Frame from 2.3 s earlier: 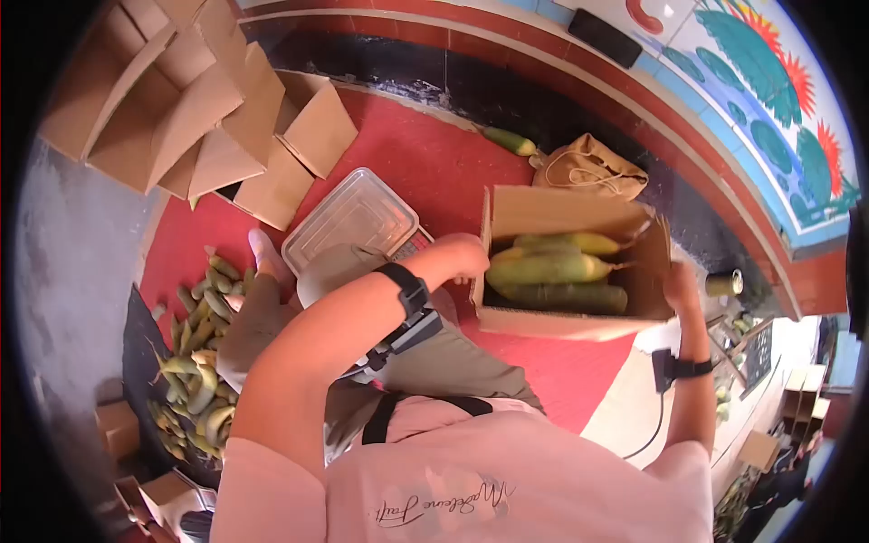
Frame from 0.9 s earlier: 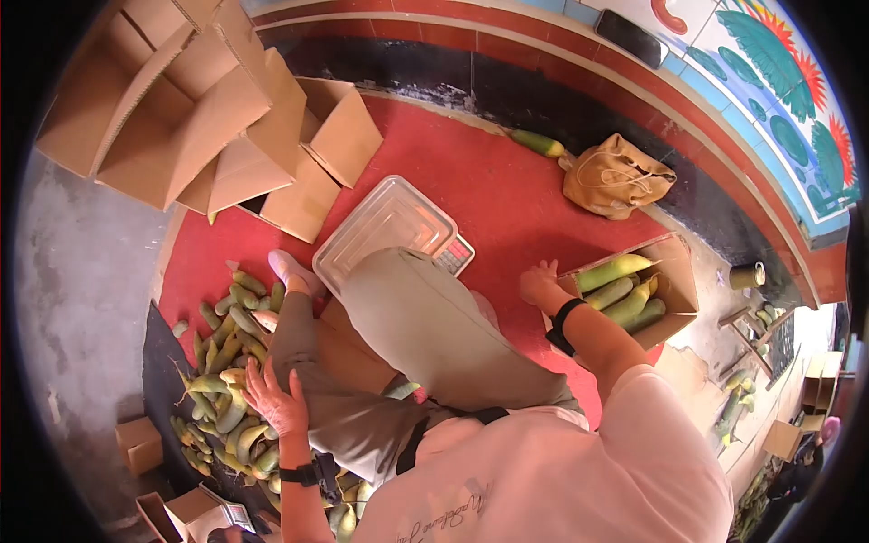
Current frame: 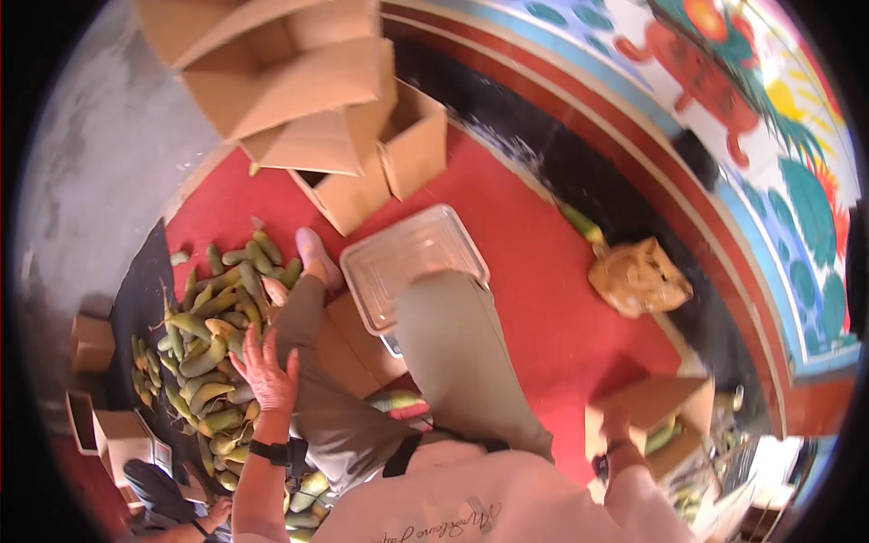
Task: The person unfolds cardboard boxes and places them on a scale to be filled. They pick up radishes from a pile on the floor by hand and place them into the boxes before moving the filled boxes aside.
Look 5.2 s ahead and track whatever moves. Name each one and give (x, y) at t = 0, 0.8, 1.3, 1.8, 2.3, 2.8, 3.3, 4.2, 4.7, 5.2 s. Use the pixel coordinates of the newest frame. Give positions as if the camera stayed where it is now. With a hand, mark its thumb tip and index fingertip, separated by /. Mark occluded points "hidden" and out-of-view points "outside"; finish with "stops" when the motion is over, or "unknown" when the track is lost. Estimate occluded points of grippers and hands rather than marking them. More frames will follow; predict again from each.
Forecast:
cardboard box of radishes: (652, 428) hidden hidden hidden (593, 472) (593, 472) (593, 472) hidden hidden hidden
open cardboard box: (231, 24) (231, 24) outside outside (557, 145) (437, 257) (385, 257) (406, 237) (392, 254) (392, 254)
left hand: (291, 354)/(270, 331) (291, 356)/(267, 337) (288, 355)/(266, 340) (285, 358)/(264, 343) (287, 355)/(264, 341) (284, 356)/(264, 344) (284, 357)/(262, 345) (298, 350)/(273, 332) (257, 421)/(243, 415) (307, 532)/(290, 535)
right hand: (604, 425)/(607, 414) outside outside (680, 41)/(684, 41) (723, 176)/(720, 170) (629, 210)/(619, 201) (520, 198)/(517, 193) (491, 185)/(498, 170) (496, 204)/(500, 192) (444, 223)/(448, 212)

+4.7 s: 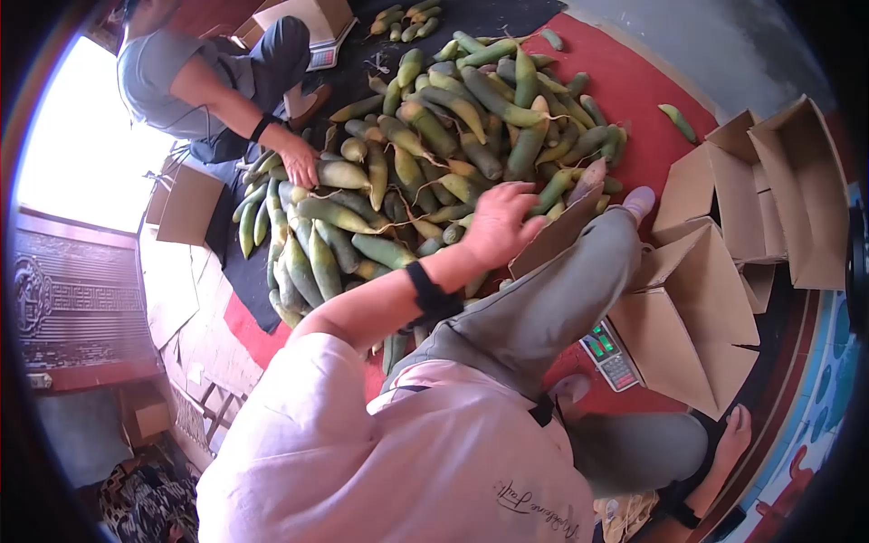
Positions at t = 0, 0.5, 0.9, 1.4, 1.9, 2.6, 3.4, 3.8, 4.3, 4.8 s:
green radish: hidden (312, 243) (320, 253) (378, 249) (628, 371) (717, 334) hidden hidden hidden hidden
green radish with yellow tip: (386, 252) (386, 252) (386, 252) (386, 252) (386, 252) (386, 252) (386, 252) (395, 254) (409, 235) (590, 282)
left hand: (540, 223)/(536, 201) (343, 272)/(326, 251) (341, 274)/(313, 270) (387, 279)/(370, 263) (580, 386)/(629, 336) (599, 296)/(619, 251) (389, 261)/(381, 251) (409, 275)/(415, 256) (421, 249)/(417, 220) (573, 244)/(582, 224)
right hand: (738, 409)/(740, 405) (736, 382)/(737, 379) (733, 383)/(735, 378) (728, 386)/(728, 381) (662, 403)/(703, 358) (755, 391)/(752, 389) (690, 327)/(688, 337) (712, 354)/(705, 364) (724, 361)/(723, 369) (611, 375)/(645, 306)

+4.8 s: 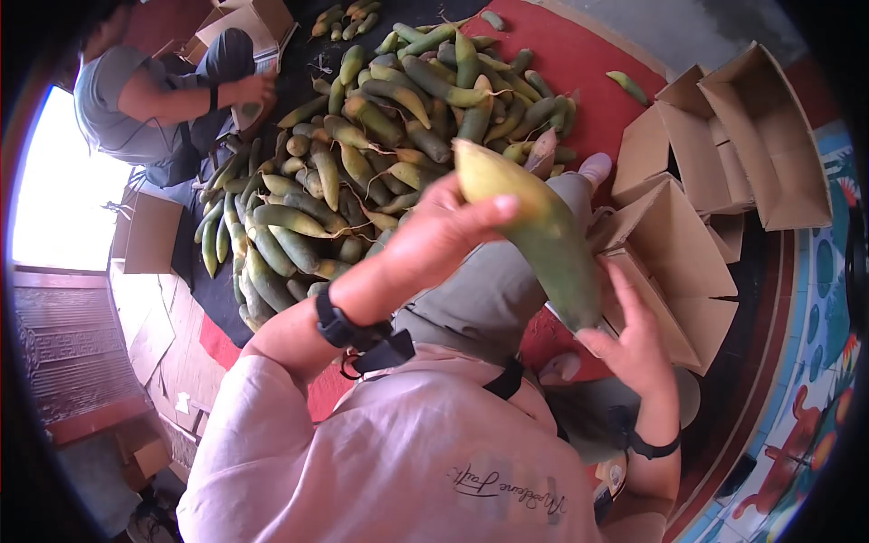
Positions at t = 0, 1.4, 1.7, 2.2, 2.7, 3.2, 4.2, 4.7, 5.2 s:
green radish: (296, 248) (296, 248) (296, 248) (296, 248) (293, 243) (318, 248) (546, 330) (711, 271) (655, 267)
left hand: (510, 200)/(523, 183) (356, 291)/(350, 271) (357, 290)/(352, 269) (321, 257)/(304, 240) (318, 256)/(283, 242) (323, 245)/(326, 248) (512, 307)/(550, 308) (409, 239)/(401, 226) (392, 269)/(381, 248)
right hand: (581, 335)/(606, 260) (656, 291)/(649, 290) (670, 303)/(665, 301) (715, 354)/(720, 348) (709, 359)/(712, 354) (707, 358)/(709, 353) (589, 363)/(616, 309) (718, 311)/(736, 298) (666, 280)/(666, 278)

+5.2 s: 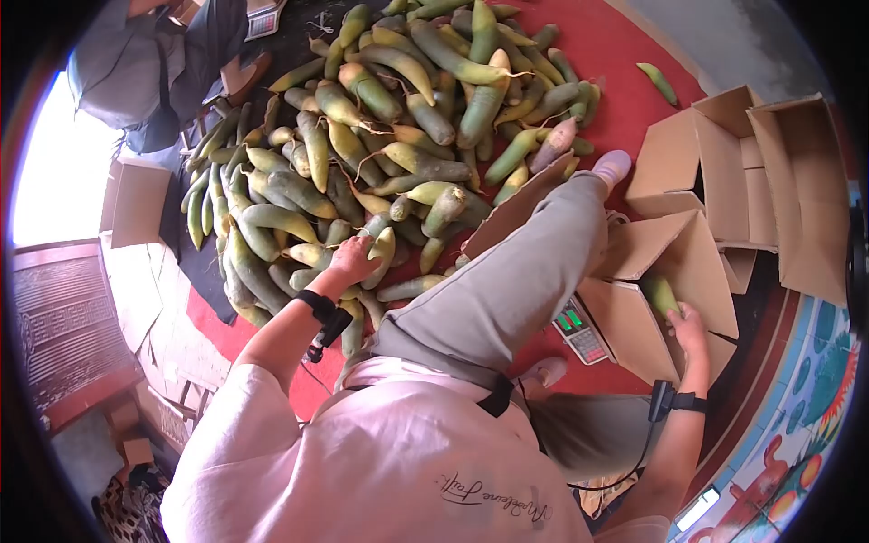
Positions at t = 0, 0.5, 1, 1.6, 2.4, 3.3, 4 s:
curved green radish with long root: (278, 220) (278, 220) (281, 227) (358, 178) (650, 350) (654, 303) (659, 294)
left hand: (379, 262)/(370, 237) (329, 232)/(318, 210) (257, 229)/(256, 208) (330, 211)/(310, 196) (599, 326)/(604, 289) (565, 233)/(562, 248) unknown
right hand: (670, 313)/(670, 309) (694, 350)/(689, 349) (691, 406)/(692, 402) (691, 405)/(694, 398) (662, 412)/(680, 406) (692, 353)/(690, 357) (689, 420)/(692, 417)

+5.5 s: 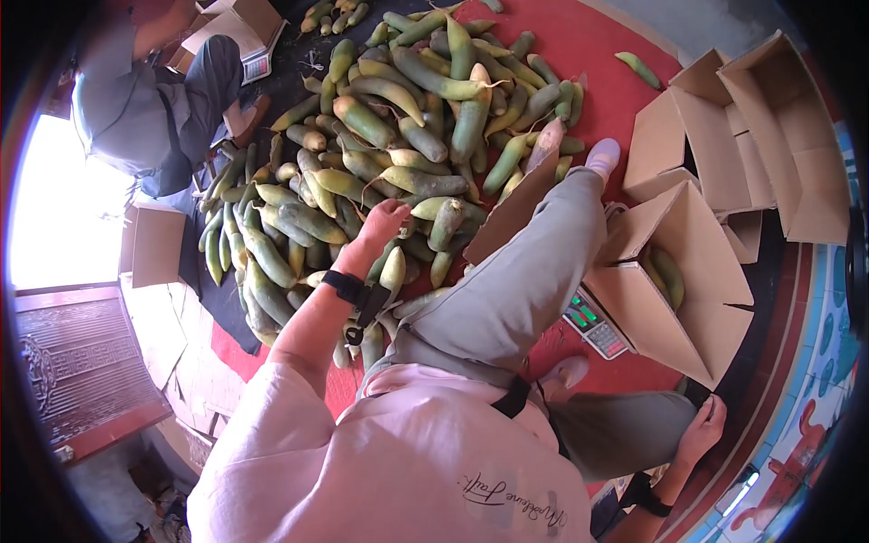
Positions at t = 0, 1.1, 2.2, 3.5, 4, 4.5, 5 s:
large green radish: (312, 223) (341, 213) (450, 227) (597, 357) (723, 303) (674, 281) (672, 280)
left hand: (408, 204)/(412, 207) (331, 205)/(315, 185) (466, 241)/(439, 231) (557, 354)/(551, 317) (577, 250)/(574, 264) (578, 242)/(577, 259) (545, 210)/(550, 227)
right hand: (713, 401)/(715, 397) (713, 397)/(715, 392) (711, 403)/(713, 399) (627, 432)/(648, 376) (741, 354)/(743, 342) (696, 298)/(697, 296) (724, 356)/(729, 345)

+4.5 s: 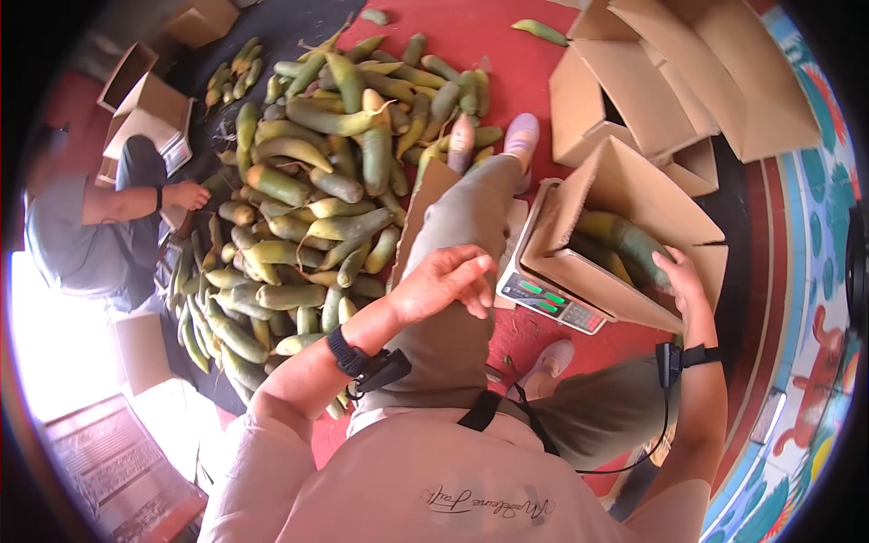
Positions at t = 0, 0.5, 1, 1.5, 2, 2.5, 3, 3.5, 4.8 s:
dusty green radish with long root: (350, 225) (350, 225) (355, 224) (362, 235) (335, 234) (499, 361) (637, 312) (630, 259) (619, 256)
left hand: (485, 258)/(494, 272) (436, 240)/(452, 252) (331, 226)/(316, 215) (361, 258)/(338, 249) (307, 244)/(314, 249) (455, 370)/(462, 347) (477, 294)/(496, 289) (473, 275)/(490, 290) (291, 313)/(271, 292)
right hand: (655, 256)/(658, 252) (702, 309)/(705, 296) (702, 360)/(704, 352) (703, 361)/(704, 354) (703, 363)/(704, 357) (618, 409)/(647, 363) (676, 371)/(680, 344) (648, 265)/(655, 264) (702, 356)/(704, 348)

